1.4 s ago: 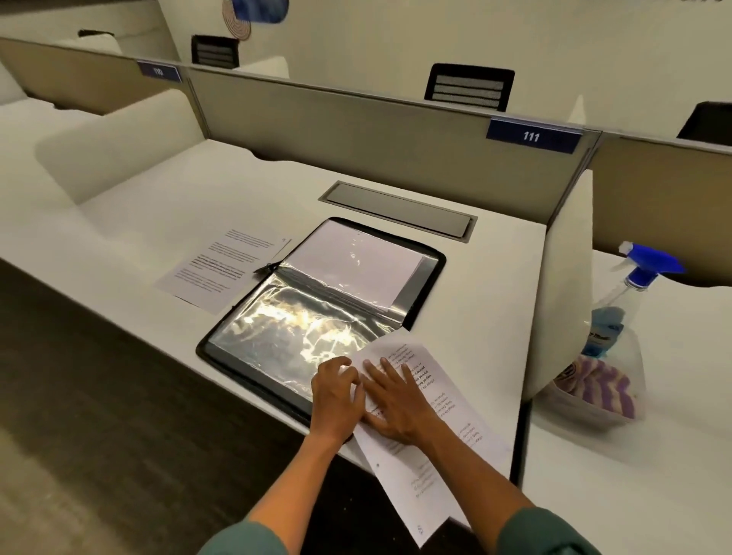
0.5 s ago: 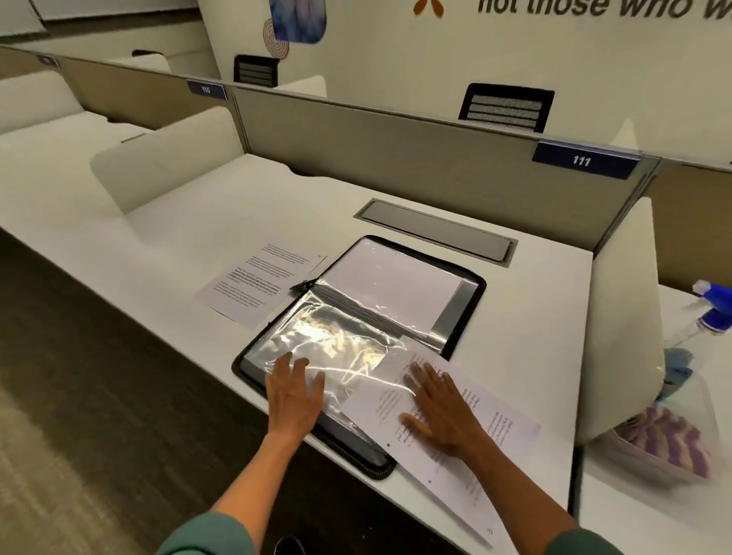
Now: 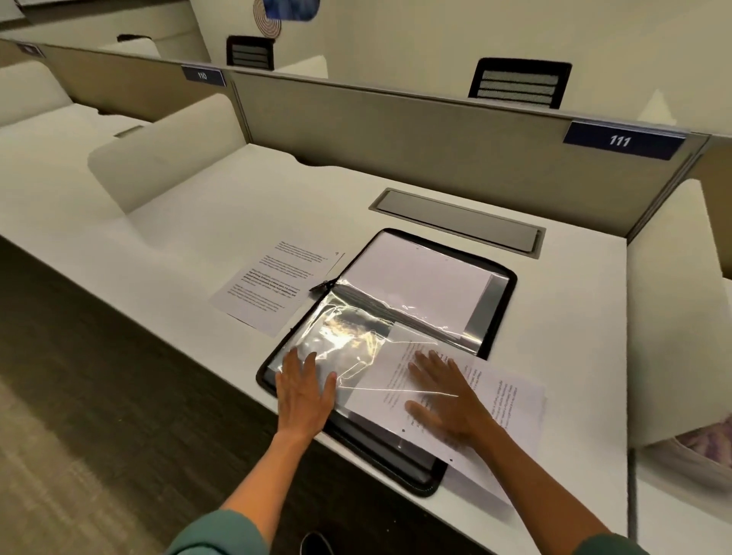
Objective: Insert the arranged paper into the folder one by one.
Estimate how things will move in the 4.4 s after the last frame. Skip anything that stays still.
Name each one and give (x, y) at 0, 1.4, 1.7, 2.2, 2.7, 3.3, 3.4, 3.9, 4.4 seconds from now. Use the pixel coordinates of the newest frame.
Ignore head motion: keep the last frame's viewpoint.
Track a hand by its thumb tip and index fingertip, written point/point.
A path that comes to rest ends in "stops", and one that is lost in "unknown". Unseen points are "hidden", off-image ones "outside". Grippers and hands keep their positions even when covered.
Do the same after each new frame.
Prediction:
printed paper sheet: (444, 406) (389, 375) (382, 370) (373, 357) (374, 360) (365, 361) (367, 354) (384, 321) (416, 276)
left hand: (333, 371)/(313, 353) (342, 367)/(304, 345) (343, 367)/(305, 344) (323, 362)/(291, 332) (354, 373)/(308, 352) (362, 374)/(305, 365) (362, 365)/(308, 362) (332, 308)/(348, 313) (335, 326)/(334, 316)
right hand: (410, 401)/(411, 358) (383, 396)/(387, 358) (390, 408)/(391, 366) (383, 396)/(387, 356) (440, 396)/(442, 374) (426, 459)/(429, 408) (425, 452)/(425, 411) (469, 342)/(469, 341) (489, 292)/(507, 282)

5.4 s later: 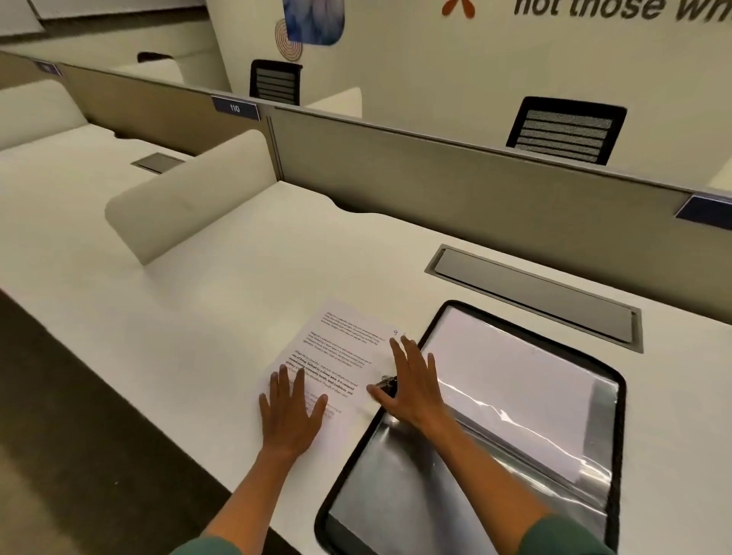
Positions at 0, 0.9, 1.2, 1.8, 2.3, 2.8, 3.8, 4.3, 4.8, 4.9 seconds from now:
printed paper sheet: (326, 368) (317, 349) (327, 338) (423, 354) (504, 399) (535, 456) (572, 542) (633, 542) (652, 546) outside
left hand: (322, 394)/(297, 366) (314, 367)/(297, 340) (315, 362)/(303, 332) (359, 364)/(343, 328) (417, 398)/(386, 357) (472, 475)/(456, 442) (498, 487)/(487, 454) (527, 545)/(521, 525) outside/(517, 542) outside/(519, 546)
right hand: (367, 385)/(394, 337) (336, 346)/(367, 304) (338, 340)/(361, 299) (438, 353)/(461, 351) (527, 422)/(546, 427) (604, 495)/(620, 490) outside outside outside outside

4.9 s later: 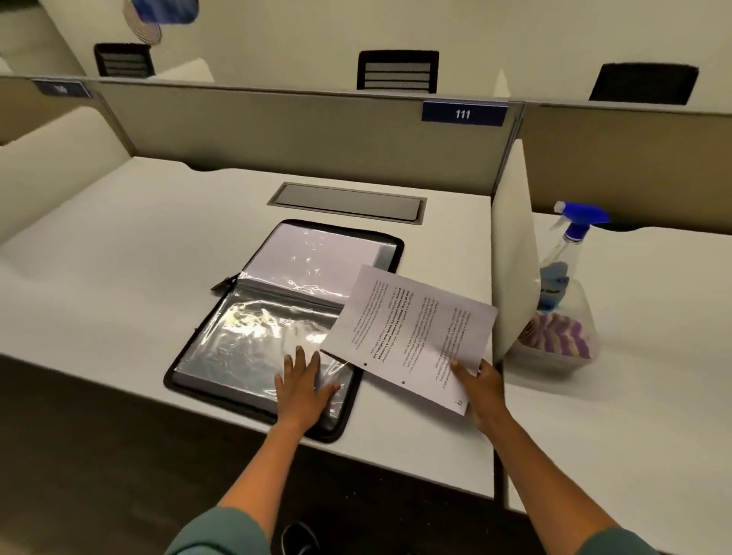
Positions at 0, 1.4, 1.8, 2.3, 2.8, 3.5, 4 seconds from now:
printed paper sheet: (412, 334) (420, 394) (420, 397) (420, 394) (414, 403) (408, 404) (403, 392)
left hand: (337, 379)/(314, 350) (334, 364)/(333, 367) (355, 367)/(339, 370) (359, 364)/(339, 359) (345, 371)/(338, 374) (303, 354)/(296, 351) (288, 342)/(281, 334)
right hand: (450, 363)/(455, 354) (456, 436)/(459, 404) (460, 382)/(495, 348) (374, 401)/(377, 359) (345, 395)/(344, 358) (343, 366)/(355, 326) (331, 390)/(339, 345)

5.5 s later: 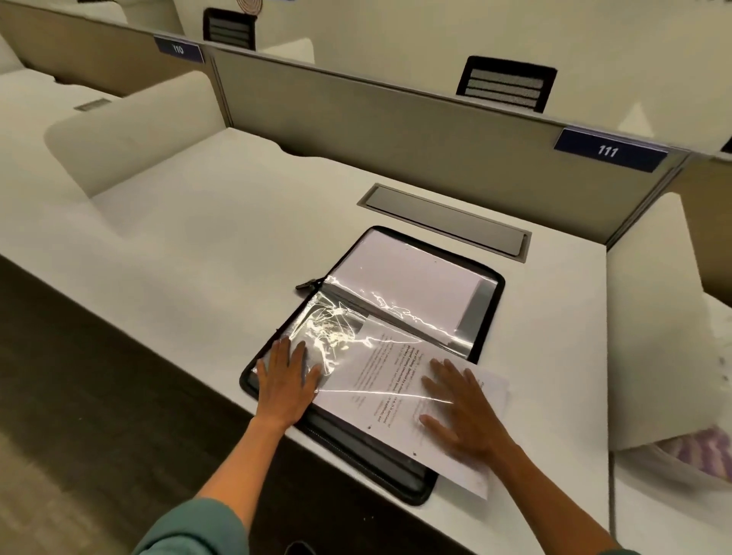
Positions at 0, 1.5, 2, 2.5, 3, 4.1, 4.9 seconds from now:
navy zip folder with clear sleeves: (383, 330) (383, 330) (383, 330) (383, 330) (369, 317) (347, 311) (346, 314)
printed paper sheet: (409, 395) (366, 372) (363, 371) (367, 297) stops
left hand: (316, 365)/(302, 344) (327, 357)/(307, 327) (313, 341)/(297, 319) (331, 321)/(321, 309) (314, 320)/(299, 317) (314, 271)/(307, 265) (295, 254)/(288, 243)
right hand: (423, 416)/(424, 375) (416, 424)/(425, 372) (416, 400)/(423, 365) (472, 378)/(480, 363) (449, 353)/(447, 338) (405, 331)/(436, 322) (376, 372)/(411, 376)

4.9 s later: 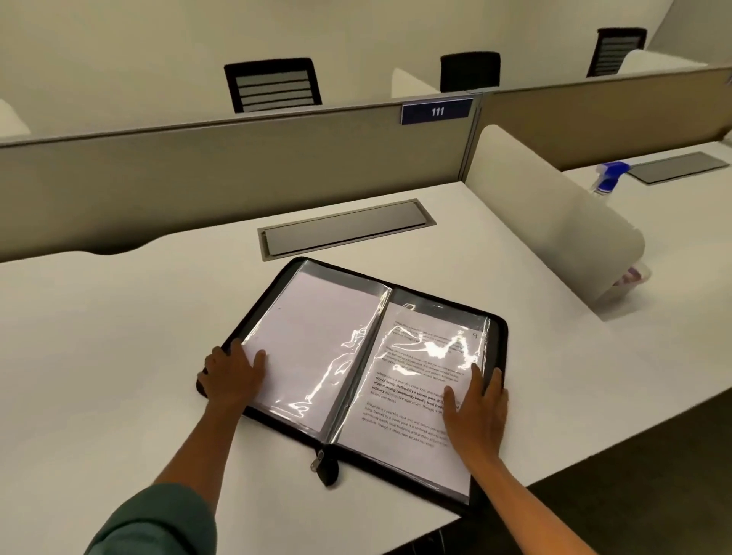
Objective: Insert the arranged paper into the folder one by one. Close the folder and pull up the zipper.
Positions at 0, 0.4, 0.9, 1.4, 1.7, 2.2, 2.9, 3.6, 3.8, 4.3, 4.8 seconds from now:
navy zip folder with clear sleeves: (360, 368) (343, 365) (328, 360) (328, 362) (330, 359) (332, 360) (335, 362) (350, 340) (369, 330) (394, 304) (397, 321)
left hand: (259, 357)/(236, 352) (234, 383)/(207, 393) (219, 436)/(198, 454) (227, 439)/(204, 454) (264, 406)/(243, 407) (228, 431)/(201, 436) (150, 414)/(179, 439) (250, 328)/(288, 334) (316, 321)/(331, 318) (394, 348)/(381, 331) (389, 377)/(383, 360)
right hand: (449, 391)/(475, 368) (430, 357)/(445, 333) (403, 323)/(410, 299) (387, 352)/(389, 331) (354, 443)/(356, 426) (344, 477)/(344, 442) (310, 493)/(314, 427) (358, 426)/(358, 394) (372, 406)/(378, 369) (411, 380)/(408, 384) (417, 390)/(418, 419)

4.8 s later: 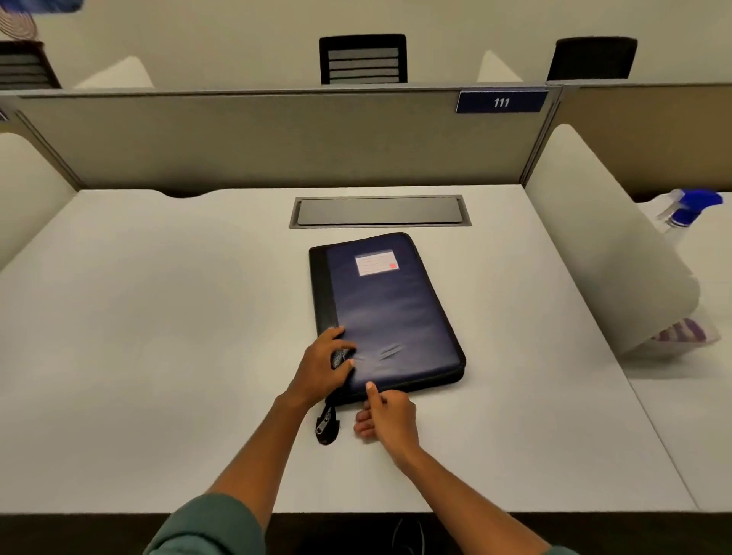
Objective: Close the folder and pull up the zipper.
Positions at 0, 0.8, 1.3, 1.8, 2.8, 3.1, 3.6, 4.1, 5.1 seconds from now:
navy zip folder with clear sleeves: (385, 315) (371, 324) (366, 327) (367, 326) (365, 320) (365, 318) (353, 298) (311, 265) (263, 303)
left hand: (351, 364)/(352, 347) (317, 430)/(314, 425) (303, 424)/(308, 419) (310, 426)/(308, 423) (269, 384)/(267, 390) (275, 389)/(280, 374) (385, 354)/(377, 338) (299, 323)/(303, 303) (181, 359)/(203, 344)
right hand: (370, 384)/(364, 412) (309, 434)/(319, 420) (302, 428)/(315, 415) (318, 417)/(321, 412) (434, 398)/(434, 399) (436, 392)/(431, 388) (415, 348)/(412, 348) (309, 322)/(315, 316) (304, 257)/(309, 263)

